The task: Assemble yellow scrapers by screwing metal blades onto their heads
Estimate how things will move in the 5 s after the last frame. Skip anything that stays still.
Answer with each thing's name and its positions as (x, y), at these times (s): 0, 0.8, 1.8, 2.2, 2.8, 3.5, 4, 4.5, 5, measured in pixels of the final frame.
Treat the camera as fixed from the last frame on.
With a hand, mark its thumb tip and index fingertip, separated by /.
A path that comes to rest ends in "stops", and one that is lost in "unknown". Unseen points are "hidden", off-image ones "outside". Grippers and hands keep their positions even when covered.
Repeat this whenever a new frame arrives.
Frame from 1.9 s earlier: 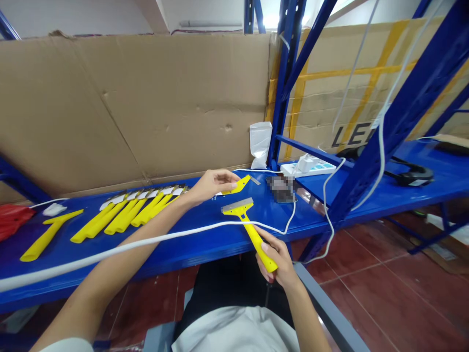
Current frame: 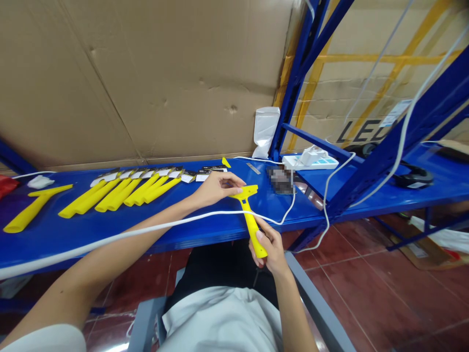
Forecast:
yellow scraper with metal blade: (251, 219) (249, 219) (246, 231) (238, 206) (241, 209) (234, 213) (231, 215) stops
yellow scraper clamp plate: (245, 192) (244, 193) (248, 200) (235, 174) (237, 181) (234, 187) (232, 188) stops
red and black screwdriver: (259, 268) (259, 266) hidden hidden hidden (243, 229) stops
left hand: (245, 192)/(245, 186) (244, 194)/(244, 189) (248, 203)/(251, 193) (212, 148)/(230, 159) (227, 178)/(221, 182) (208, 179)/(209, 180) (208, 180)/(212, 181) (210, 185)/(210, 184) (212, 183)/(210, 184)
right hand: (256, 230)/(248, 212) (252, 233)/(246, 213) (243, 205)/(236, 219) (231, 179)/(227, 190) (232, 181)/(229, 194) (227, 190)/(225, 201) stops

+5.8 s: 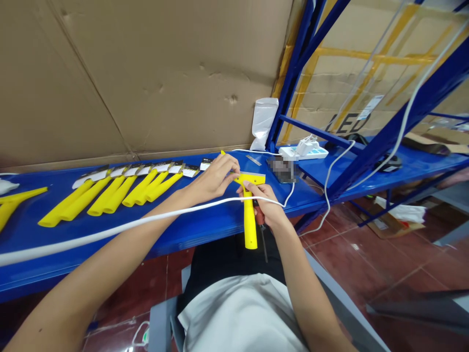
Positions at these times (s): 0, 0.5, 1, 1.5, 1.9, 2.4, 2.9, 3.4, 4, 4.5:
yellow scraper with metal blade: (249, 205) (250, 203) (251, 203) (250, 203) (250, 204) (250, 204) (249, 205) (249, 205) (247, 215) (245, 216)
yellow scraper clamp plate: (251, 180) (253, 179) (254, 178) (250, 177) (250, 178) (249, 178) (249, 178) (249, 178) (247, 184) (237, 189)
left hand: (239, 174)/(237, 177) (239, 179)/(242, 181) (235, 181)/(243, 183) (224, 164)/(226, 161) (212, 174)/(213, 175) (219, 179)/(219, 179) (219, 174)/(218, 176) (223, 148)/(218, 150) (247, 184)/(242, 186) (246, 188)/(243, 183)
right hand: (242, 181)/(238, 193) (244, 179)/(241, 191) (244, 180)/(241, 192) (245, 179)/(240, 191) (244, 180)/(241, 192) (244, 180)/(240, 193) (244, 180)/(240, 193) (243, 180)/(239, 193) (232, 189)/(235, 206) (230, 194)/(231, 207)

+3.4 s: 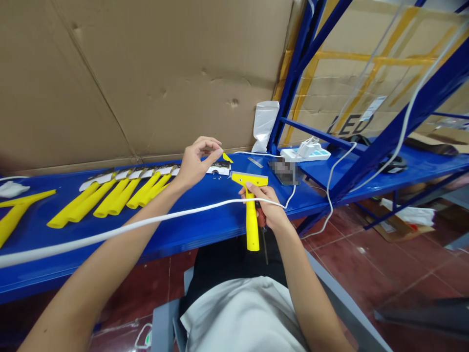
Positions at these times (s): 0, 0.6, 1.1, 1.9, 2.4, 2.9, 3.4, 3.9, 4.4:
yellow scraper with metal blade: (251, 206) (249, 216) (247, 218) (246, 220) (240, 221) (238, 197) (233, 144) (226, 126) (207, 138)
yellow scraper clamp plate: (250, 180) (249, 186) (238, 191) (235, 194) (220, 203) (219, 177) (240, 119) (232, 106) hidden
red and black screwdriver: (262, 220) (262, 224) (262, 227) (262, 227) (261, 223) (255, 201) (246, 161) (240, 151) (245, 156)
left hand: (224, 150)/(220, 153) (248, 186)/(243, 187) (247, 190)/(244, 185) (244, 193)/(241, 184) (231, 199)/(231, 191) (229, 178)/(228, 173) (237, 133)/(240, 117) (230, 132)/(239, 108) (217, 149)/(213, 127)
right hand: (244, 182)/(241, 194) (234, 191)/(236, 208) (232, 196)/(232, 209) (232, 201)/(231, 212) (218, 206)/(225, 219) (216, 184)/(221, 200) (229, 110)/(231, 134) (223, 103)/(227, 125) (210, 135)/(213, 140)

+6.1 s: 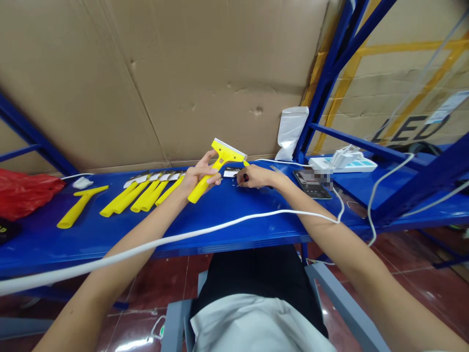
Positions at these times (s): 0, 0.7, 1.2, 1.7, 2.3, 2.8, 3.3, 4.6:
red and black screwdriver: (245, 178) (245, 179) (248, 176) (248, 162) (251, 158) (258, 150) (254, 155) (246, 163)
left hand: (216, 174)/(219, 153) (219, 174)/(221, 155) (221, 176)/(222, 156) (222, 175)/(223, 156) (224, 174)/(221, 158) (223, 174)/(220, 157) (219, 172)/(220, 154) (225, 170)/(219, 157)
right hand: (243, 184)/(239, 186) (243, 186)/(239, 185) (247, 186)/(244, 186) (243, 164)/(240, 164) (242, 161)/(242, 161) (244, 147)/(246, 151) (244, 149)/(239, 152) (235, 160)/(233, 163)

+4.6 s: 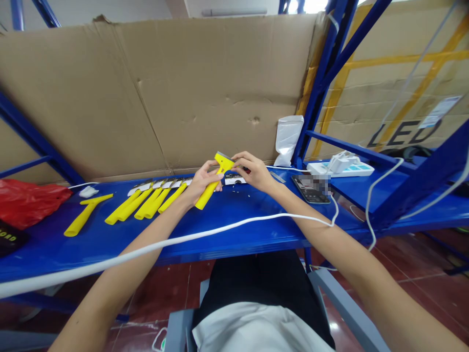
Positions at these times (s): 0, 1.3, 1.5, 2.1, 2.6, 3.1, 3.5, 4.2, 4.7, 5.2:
yellow scraper with metal blade: (216, 177) (216, 182) (217, 182) (215, 185) (216, 184) (225, 195) stops
red and black screwdriver: (245, 170) (243, 173) (243, 173) (243, 176) (246, 171) (283, 164) (301, 190) (292, 193) (287, 194) (285, 193)
left hand: (225, 177)/(219, 164) (226, 177)/(218, 170) (226, 177)/(218, 171) (224, 177)/(219, 173) (225, 177)/(219, 171) (234, 189)/(231, 183) (235, 194)/(233, 187) stops
right hand: (234, 168)/(233, 170) (233, 174)/(231, 174) (233, 174)/(230, 174) (231, 177)/(230, 177) (235, 170)/(232, 168) (274, 168)/(284, 156) (287, 199)/(314, 189) (278, 202)/(298, 194) (274, 203)/(292, 195) (272, 201)/(292, 193)

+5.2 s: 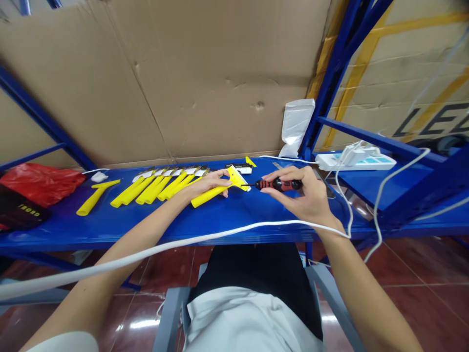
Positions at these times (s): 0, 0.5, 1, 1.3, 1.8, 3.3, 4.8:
red and black screwdriver: (276, 185) (276, 185) (275, 184) (267, 185) (270, 181) stops
left hand: (233, 184)/(230, 178) (232, 184)/(230, 179) (232, 184)/(230, 178) (232, 182)/(227, 175) (229, 180)/(223, 172) stops
right hand: (263, 193)/(282, 185) (262, 192)/(282, 185) (260, 190)/(278, 181) (261, 193)/(260, 179) (262, 189)/(266, 172) (262, 184)/(271, 170) (261, 187)/(267, 168)

